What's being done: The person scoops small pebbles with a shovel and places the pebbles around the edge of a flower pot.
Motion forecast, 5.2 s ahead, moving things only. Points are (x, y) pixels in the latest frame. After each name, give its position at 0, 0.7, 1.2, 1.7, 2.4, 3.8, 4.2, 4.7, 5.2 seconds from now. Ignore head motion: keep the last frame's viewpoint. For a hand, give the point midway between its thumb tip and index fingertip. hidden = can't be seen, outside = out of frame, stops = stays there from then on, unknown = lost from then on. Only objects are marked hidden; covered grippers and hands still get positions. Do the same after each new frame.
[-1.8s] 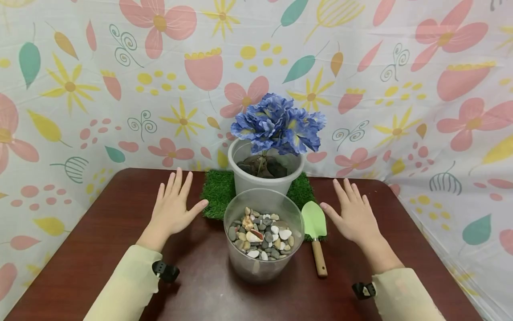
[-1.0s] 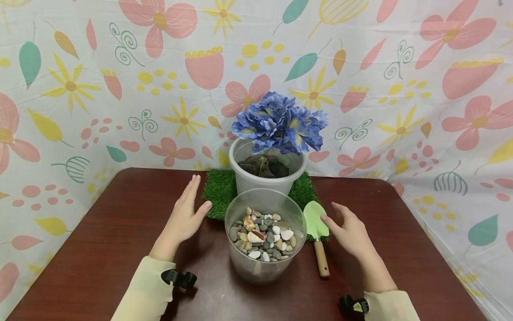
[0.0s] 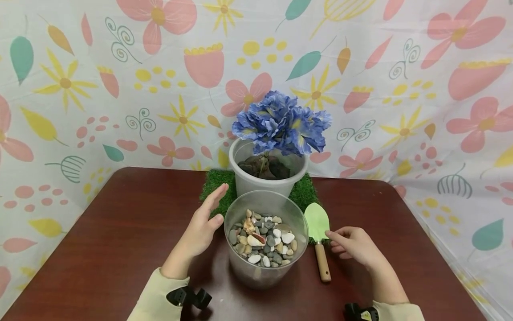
green trowel with wooden handle: (318, 236) (319, 237) (320, 236) (323, 230) (323, 227) (327, 207) (312, 212) (302, 216) (289, 221)
left hand: (233, 197) (244, 203) (244, 202) (245, 203) (250, 198) stops
right hand: (336, 235) (328, 254) (330, 255) (340, 240) (342, 233) (356, 207) (336, 211) (324, 216) (313, 223)

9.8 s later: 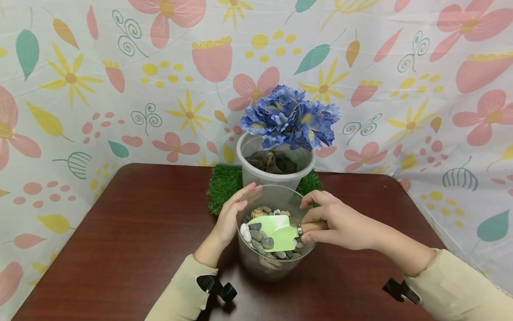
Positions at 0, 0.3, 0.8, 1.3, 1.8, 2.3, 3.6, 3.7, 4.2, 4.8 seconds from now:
green trowel with wooden handle: (289, 233) (289, 233) (288, 234) (286, 234) (287, 232) (291, 230) (299, 220) (300, 219) (302, 214) (302, 208)
scoop of gray and white pebbles: (256, 236) (257, 236) (255, 237) (253, 235) (255, 234) (258, 229) (269, 214) (269, 213) (271, 208) (271, 203)
right hand: (312, 238) (314, 237) (312, 240) (309, 240) (310, 239) (314, 238) (322, 227) (323, 226) (325, 222) (325, 217)

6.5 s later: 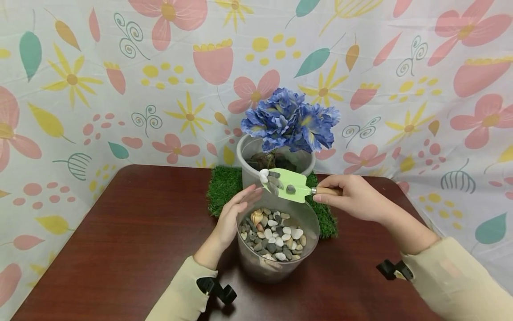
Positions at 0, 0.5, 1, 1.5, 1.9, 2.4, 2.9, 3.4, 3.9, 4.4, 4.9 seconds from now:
green trowel with wooden handle: (304, 189) (302, 184) (300, 179) (298, 178) (296, 177) (295, 176) (294, 174) (295, 172) (292, 177) (291, 185) (288, 190)
scoop of gray and white pebbles: (273, 181) (272, 175) (271, 171) (269, 169) (269, 169) (270, 168) hidden hidden hidden hidden hidden
right hand: (326, 198) (325, 194) (321, 188) (319, 186) (317, 185) (315, 183) (314, 183) (315, 183) (312, 185) (313, 190) (317, 195)

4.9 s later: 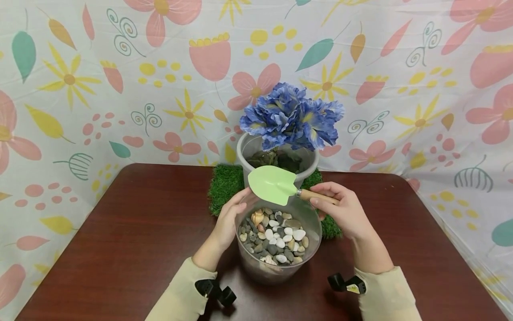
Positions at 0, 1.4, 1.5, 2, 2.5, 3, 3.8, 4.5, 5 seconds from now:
green trowel with wooden handle: (289, 190) (314, 208) (315, 208) (310, 210) (303, 212) (308, 210) (310, 211) (309, 224) (299, 224)
right hand: (320, 195) (346, 195) (345, 198) (332, 205) (322, 215) (327, 210) (327, 213) (325, 222) (330, 212)

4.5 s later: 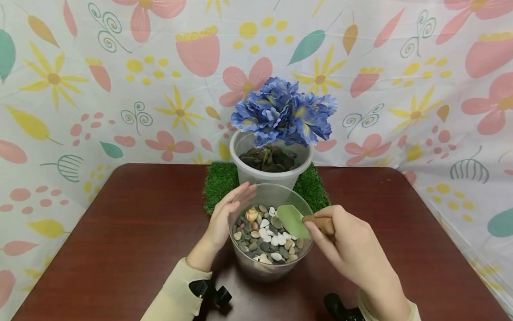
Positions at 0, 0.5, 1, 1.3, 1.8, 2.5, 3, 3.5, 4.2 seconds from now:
green trowel with wooden handle: (301, 222) (292, 223) (299, 218) (302, 212) (291, 223) (284, 225) (280, 227) (278, 228) (277, 231)
right hand: (318, 220) (324, 209) (319, 208) (326, 193) (320, 204) (307, 222) (302, 226) stops

